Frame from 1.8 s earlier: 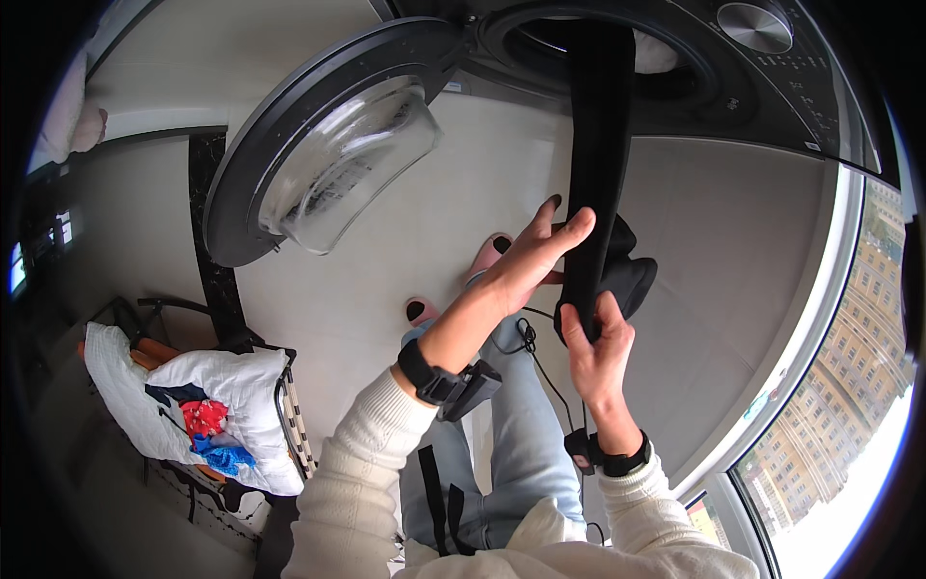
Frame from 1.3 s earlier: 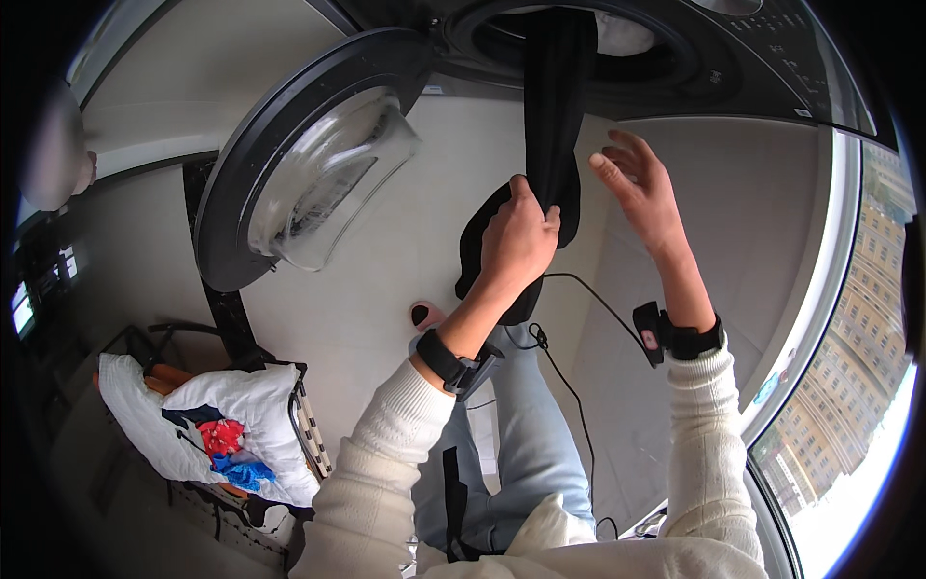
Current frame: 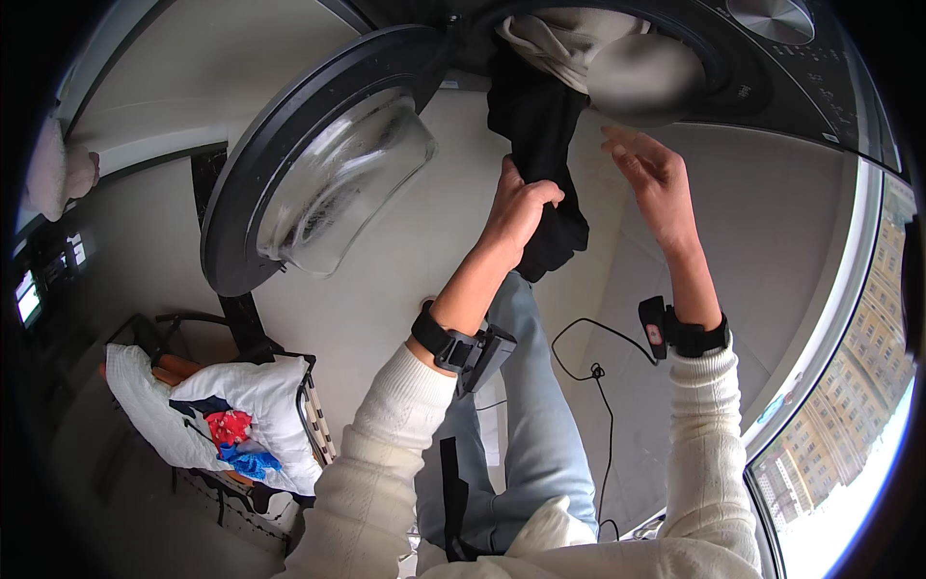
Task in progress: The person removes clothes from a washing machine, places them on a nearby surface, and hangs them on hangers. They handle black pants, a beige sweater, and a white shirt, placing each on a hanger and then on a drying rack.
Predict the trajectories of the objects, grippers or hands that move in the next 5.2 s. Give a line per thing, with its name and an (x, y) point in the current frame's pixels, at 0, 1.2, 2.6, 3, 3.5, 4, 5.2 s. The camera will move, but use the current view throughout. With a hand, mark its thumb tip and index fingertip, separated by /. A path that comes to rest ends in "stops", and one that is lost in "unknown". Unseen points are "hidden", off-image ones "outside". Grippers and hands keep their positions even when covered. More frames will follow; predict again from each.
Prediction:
black pants: (541, 145) (513, 175) (506, 122) (532, 76) (469, 240) (442, 263) (426, 332)
beige sweater: (586, 51) (574, 30) (601, 50) (634, 62) (615, 24) (618, 48) (617, 62)
brown garment: hidden (631, 72) (605, 127) (633, 139) (616, 86) (603, 116) (535, 133)
left hand: (557, 193)/(540, 167) (511, 293)/(493, 225) (533, 195)/(497, 179) (536, 108)/(501, 49) (442, 367)/(456, 309) (419, 482)/(412, 427) (405, 524)/(396, 484)
right hand: (617, 149)/(606, 131) (682, 41)/(673, 47) (630, 91)/(645, 90) (699, 125)/(700, 117) (672, 64)/(666, 63) (664, 113)/(659, 128) (529, 48)/(535, 62)

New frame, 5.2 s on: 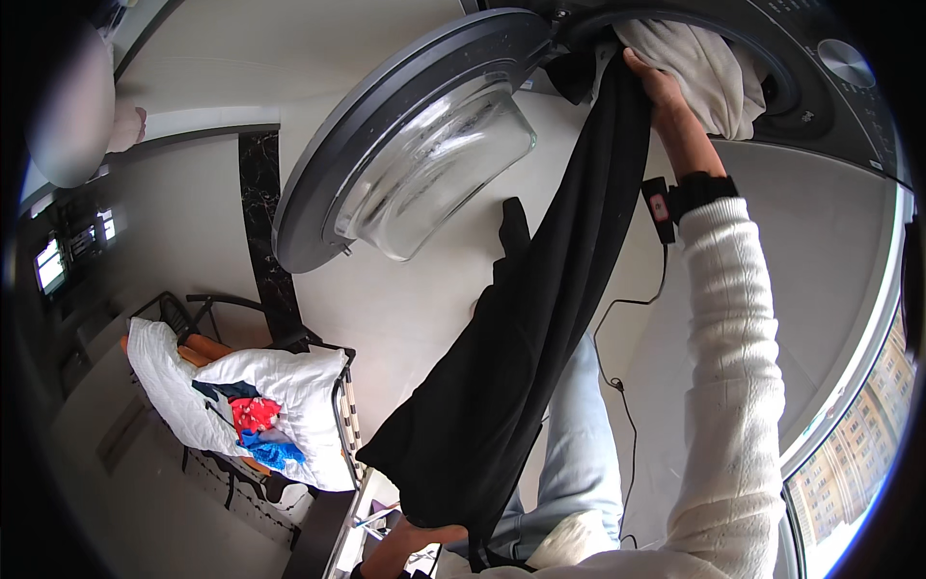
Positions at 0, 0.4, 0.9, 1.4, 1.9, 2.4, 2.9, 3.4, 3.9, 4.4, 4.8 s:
black pants: (521, 326) (495, 353) (477, 341) (445, 423) (344, 546) outside outside outside outside outside outside
left hand: (463, 531)/(454, 489) (453, 511)/(446, 471) (432, 511)/(429, 462) (395, 545)/(393, 500) outside/(313, 575) outside outside outside outside outside outside
right hand: (622, 55)/(620, 70) (664, 91)/(662, 96) (618, 106)/(632, 120) (625, 224)/(629, 221) (522, 516)/(558, 491) outside outside unknown

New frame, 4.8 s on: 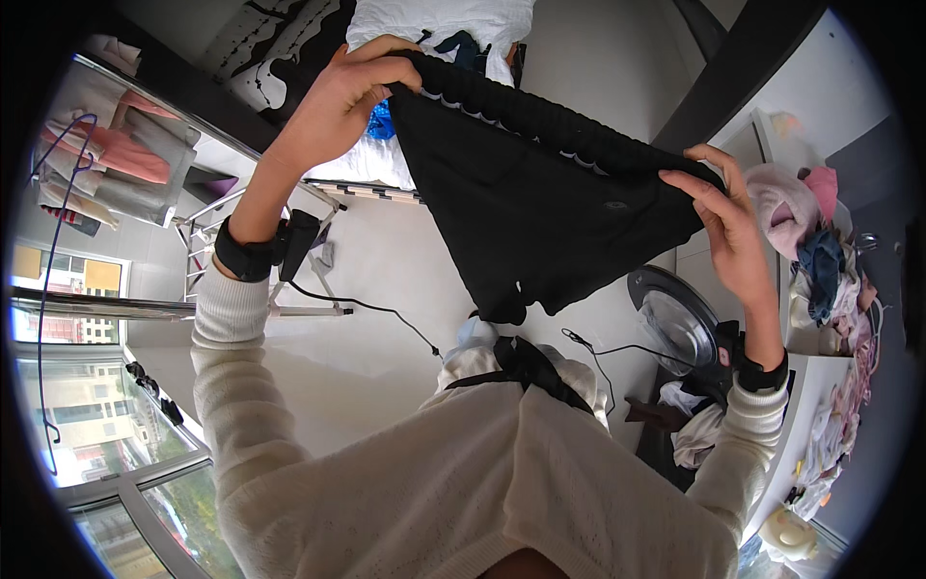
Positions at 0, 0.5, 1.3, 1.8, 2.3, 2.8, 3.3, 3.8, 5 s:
black pants: (535, 195) (563, 192) (547, 184) (370, 244) (311, 225) (353, 202) (361, 261) (334, 145) (261, 284)
dark gray clip hanger: (480, 65) (480, 65) (480, 65) (480, 65) (480, 65) (480, 65) (488, 64) (399, 88) (222, 225)
left hand: (369, 98)/(401, 93) (398, 160)/(398, 133) (410, 128)/(393, 34) (363, 220)/(354, 164) (295, 212)/(301, 213) (258, 220)/(262, 245) (200, 236)/(195, 279) (258, 159)/(257, 181) (248, 267)/(232, 269)
right hand: (702, 211)/(678, 179) (662, 198)/(709, 190) (730, 211)/(770, 210) (372, 228)/(402, 213) (309, 218)/(323, 215) (468, 81)/(467, 85) (478, 76)/(489, 78) (438, 98)/(435, 92) (221, 246)/(200, 232)

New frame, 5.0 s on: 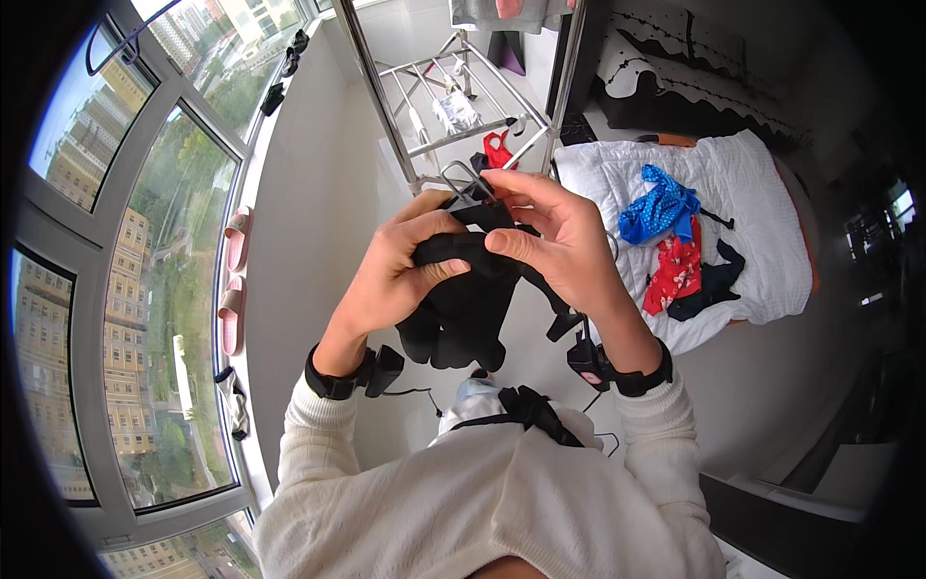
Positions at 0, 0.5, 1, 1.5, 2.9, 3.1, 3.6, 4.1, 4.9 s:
black pants: (460, 297) (495, 323) (518, 319) (532, 342) (524, 282) (508, 287) (516, 268) (610, 285) (597, 316)
dark gray clip hanger: (521, 263) (530, 245) (615, 307) (609, 309) (522, 172) (489, 203) (483, 170) (579, 195) (561, 262)
left hand: (472, 272)/(461, 241) (499, 297)/(493, 264) (522, 273)/(517, 245) (532, 323)/(537, 285) (335, 227)/(338, 204) (348, 246)/(347, 209) (385, 218)/(342, 194) (605, 224)/(588, 157) (609, 244)/(605, 216)
right hand: (488, 239)/(490, 177) (505, 252)/(515, 206) (586, 314)/(610, 279) (574, 310)/(580, 272) (639, 245)/(646, 230) (637, 253)/(650, 223) (636, 207)/(639, 199) (645, 217)/(650, 208) (639, 267)/(646, 245)

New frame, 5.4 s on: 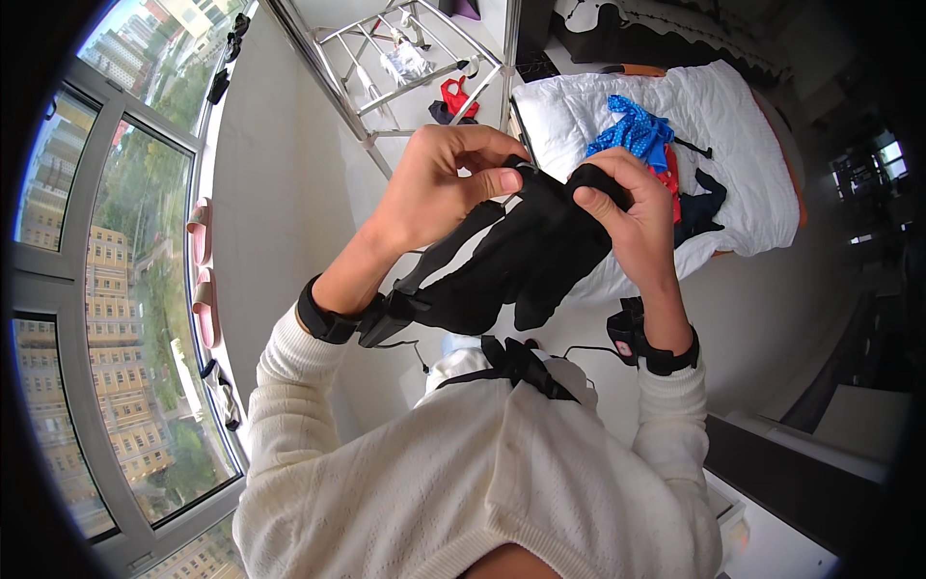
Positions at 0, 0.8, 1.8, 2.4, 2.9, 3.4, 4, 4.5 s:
black pants: (528, 261) (534, 255) (520, 255) (560, 192) (621, 138) (553, 145) (449, 239) (301, 249)
dark gray clip hanger: (456, 243) (475, 191) (479, 214) (602, 95) (621, 63) (640, 33) (355, 167) (179, 212)
left hand: (519, 180)/(522, 160) (511, 148)/(522, 142) (530, 183)/(526, 172) (410, 83)/(393, 52) outside (397, 41)/(400, 45) (293, 237)/(229, 158) (180, 232)/(171, 229)
right hand: (569, 190)/(582, 176) (575, 187)/(584, 186) (547, 203)/(552, 188) (701, 131)/(694, 109) unknown

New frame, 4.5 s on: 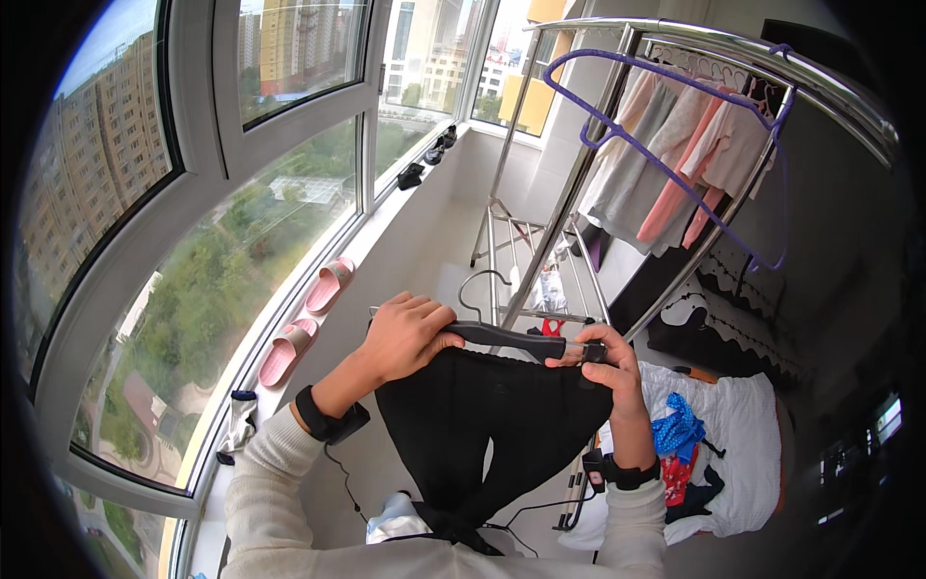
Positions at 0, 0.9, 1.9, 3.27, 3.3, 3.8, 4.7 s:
black pants: (489, 420) (434, 152) (580, 182) (559, 195) (559, 195) (559, 195) hidden
dark gray clip hanger: (492, 336) (471, 32) (612, 62) (606, 66) (606, 66) (606, 66) hidden
left hand: (465, 344)/(444, 325) (459, 35)/(442, 29) (605, 64)/(594, 59) (551, 411)/(555, 413) (559, 418)/(562, 420) (634, 480)/(634, 481) outside
right hand: (587, 370)/(580, 338) (583, 270)/(575, 266) (617, 363)/(615, 360) (574, 533)/(570, 530) (577, 537)/(573, 535) (616, 569)/(613, 565) outside

